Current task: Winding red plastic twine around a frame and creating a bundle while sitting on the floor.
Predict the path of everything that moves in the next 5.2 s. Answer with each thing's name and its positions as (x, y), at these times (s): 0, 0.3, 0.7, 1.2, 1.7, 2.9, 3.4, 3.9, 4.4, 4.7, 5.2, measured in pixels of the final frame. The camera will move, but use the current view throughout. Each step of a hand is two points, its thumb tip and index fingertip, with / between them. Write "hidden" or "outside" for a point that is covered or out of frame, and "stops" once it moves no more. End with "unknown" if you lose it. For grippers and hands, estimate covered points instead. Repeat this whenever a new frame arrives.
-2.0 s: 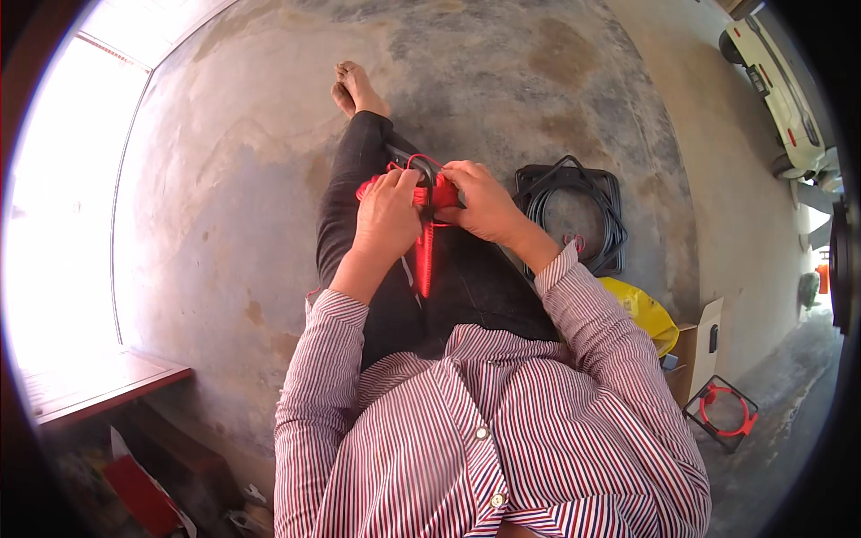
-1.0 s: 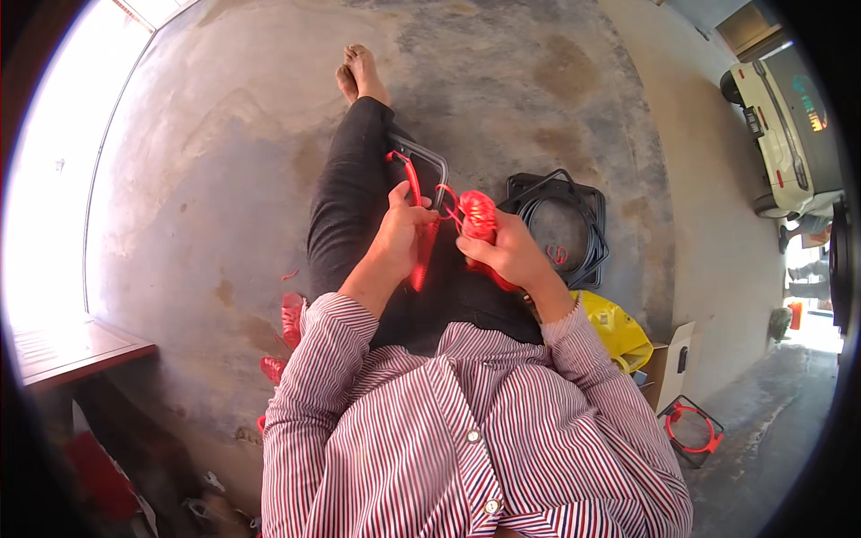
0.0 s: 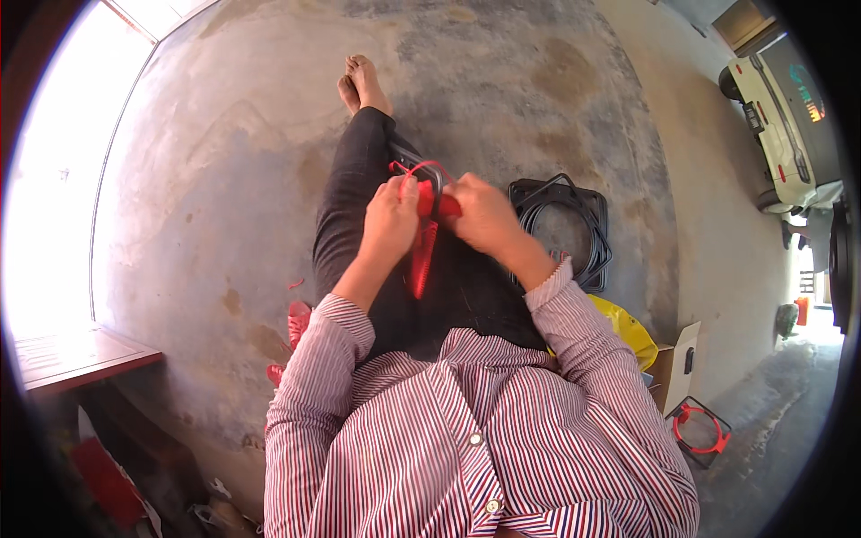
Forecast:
bundle of red plastic twine: (428, 200) (427, 204) (653, 294) (580, 277) (448, 238) (525, 250) (498, 270) (477, 210) (387, 190) (428, 189) (587, 299)
dark metal frame with red ring: (421, 218) (419, 227) (420, 221) (419, 220) (422, 184) (426, 212) (418, 215) (409, 218) (398, 217) (418, 218) (419, 212)
left hand: (407, 182)/(410, 183) (404, 180)/(409, 190) (419, 183)/(425, 201) (422, 210)/(421, 208) (452, 245)/(444, 200) (430, 215)/(411, 184) (424, 215)/(407, 183) (371, 179)/(378, 173) (380, 165)/(378, 171) (385, 171)/(391, 170) (423, 190)/(424, 194)
right hand: (450, 215)/(447, 191) (442, 232)/(452, 184) (664, 292)/(647, 290) (589, 262)/(567, 262) (491, 246)/(454, 251) (518, 228)/(509, 210) (477, 269)/(477, 264) (454, 230)/(451, 209) (396, 213)/(404, 174) (427, 200)/(446, 166) (618, 283)/(583, 287)

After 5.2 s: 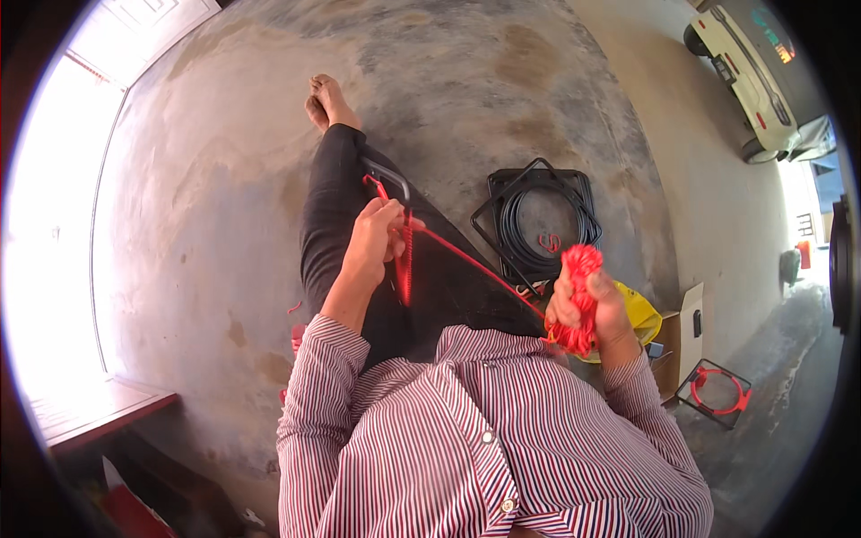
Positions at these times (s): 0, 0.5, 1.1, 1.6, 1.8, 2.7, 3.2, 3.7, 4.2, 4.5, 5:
bundle of red plastic twine: (579, 299) (549, 254) (340, 178) (383, 178) (390, 178) (462, 355) (490, 288) (390, 189) (491, 204) (506, 262) (628, 224)
dark metal frame with red ring: (400, 231) (377, 232) (413, 226) (377, 212) (378, 212) (399, 209) (390, 215) (385, 210) (389, 208) (370, 222) (359, 218)
left hand: (400, 209)/(402, 213) (378, 222)/(375, 218) (331, 171)/(331, 148) (364, 181)/(362, 175) (369, 186)/(371, 178) (412, 218)/(402, 199) (379, 178)/(386, 168) (354, 177)/(359, 180) (385, 189)/(388, 196) (371, 190)/(374, 190) (349, 200)/(349, 197)
right hand: (608, 279)/(574, 286) (568, 226)/(551, 235) (447, 238)/(404, 239) (391, 203)/(388, 166) (395, 202)/(396, 163) (494, 356)/(450, 300) (517, 347)/(501, 277) (399, 202)/(399, 177) (544, 181)/(515, 155) (527, 237)/(503, 244) (662, 222)/(649, 212)

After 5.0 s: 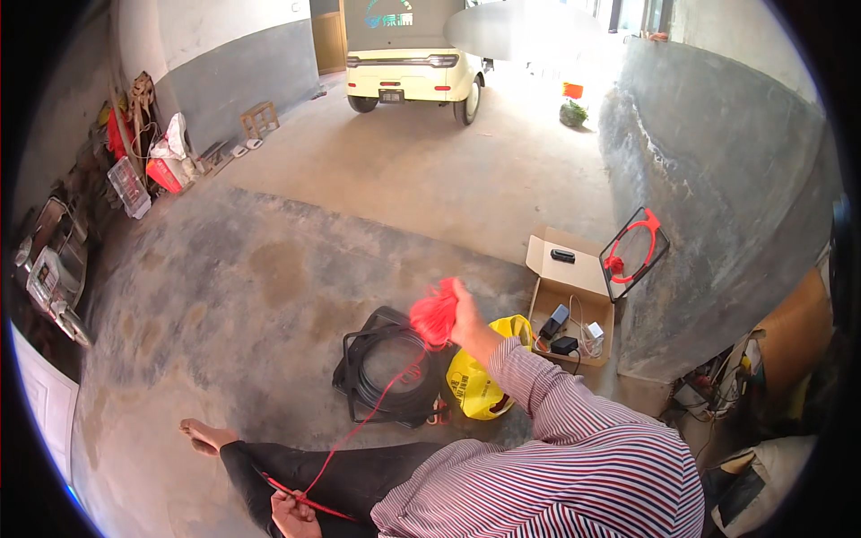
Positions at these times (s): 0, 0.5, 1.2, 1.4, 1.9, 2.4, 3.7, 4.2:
bundle of red plastic twine: (436, 312) (339, 488) (294, 482) (306, 450) (372, 371) (354, 498) (290, 468) (442, 408)
dark metal frame with red ring: (301, 499) (290, 482) (312, 485) (307, 484) (301, 468) (304, 468) (292, 496) (295, 480)
left hand: (284, 495)/(282, 493) (339, 492)/(308, 472) (303, 486)/(289, 471) (292, 484)/(270, 478) (295, 462)/(273, 454) (299, 460)/(280, 453) (255, 475)/(268, 473) (290, 467)/(291, 466)
right hand: (452, 277)/(437, 287) (326, 480)/(330, 496) (319, 474)/(303, 461) (322, 439)/(312, 428) (354, 354)/(345, 353) (371, 517)/(358, 512) (309, 475)/(276, 451) (431, 400)/(420, 402)

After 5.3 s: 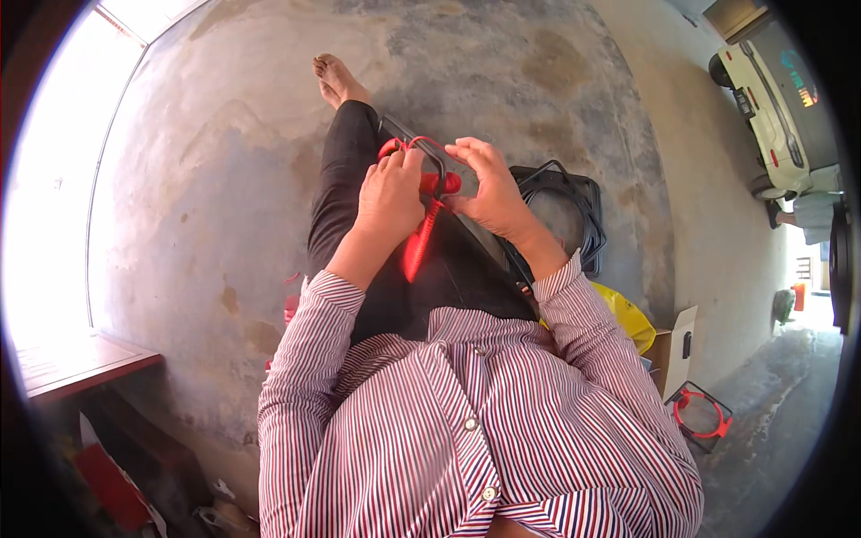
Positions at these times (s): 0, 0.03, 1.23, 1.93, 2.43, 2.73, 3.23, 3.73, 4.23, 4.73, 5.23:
bundle of red plastic twine: (428, 183) (428, 183) (478, 265) (482, 190) (443, 199) (591, 251) (561, 277) (457, 204) (483, 178) (466, 207) (536, 232)
dark metal frame with red ring: (422, 202) (422, 202) (414, 197) (410, 200) (417, 207) (409, 201) (411, 200) (410, 197) (420, 178) (421, 181) (406, 184)
left hand: (410, 189)/(418, 156) (413, 191)/(419, 159) (444, 214)/(441, 185) (397, 151)/(411, 156) (420, 164)/(425, 174) (421, 174)/(424, 184) (424, 188)/(418, 193) (427, 226)/(424, 205) (444, 187)/(444, 193) (437, 188)/(438, 197) (413, 186)/(414, 194)
right hand: (447, 196)/(447, 163) (449, 196)/(449, 164) (462, 273)/(461, 262) (475, 202)/(466, 184) (445, 212)/(447, 177) (649, 225)/(622, 202) (562, 249)/(555, 250) (432, 193)/(436, 182) (467, 154)/(462, 157) (454, 196)/(455, 199) (537, 202)/(523, 200)

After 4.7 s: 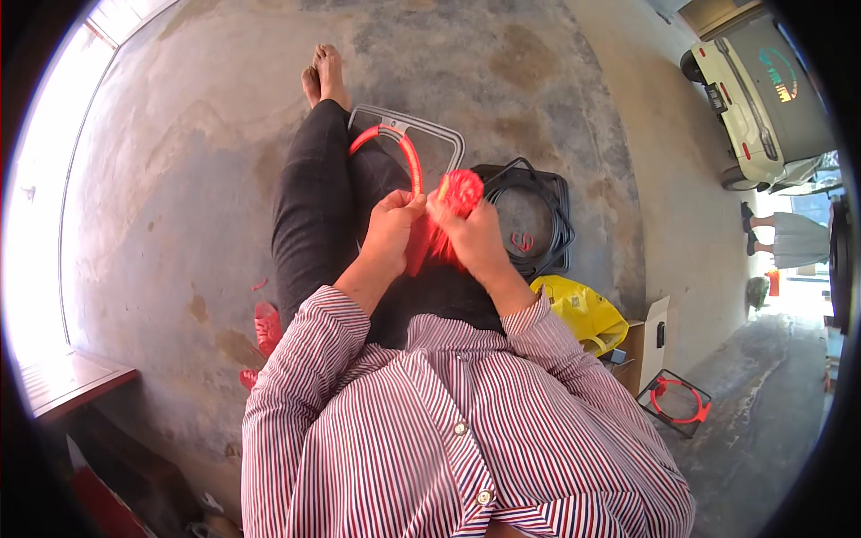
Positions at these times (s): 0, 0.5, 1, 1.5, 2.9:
bundle of red plastic twine: (451, 213) (521, 236) (422, 210) (402, 159) (385, 176)
dark metal frame with red ring: (404, 186) (386, 188) (380, 151) (391, 195) (377, 207)
left hand: (419, 192)/(420, 201) (395, 190)/(395, 198) (413, 235)/(409, 189) (378, 169)/(386, 146) (357, 145)/(368, 163)
right hand: (439, 201)/(439, 204) (522, 206)/(508, 204) (471, 260)/(419, 247) (424, 179)/(427, 154) (396, 193)/(392, 172)

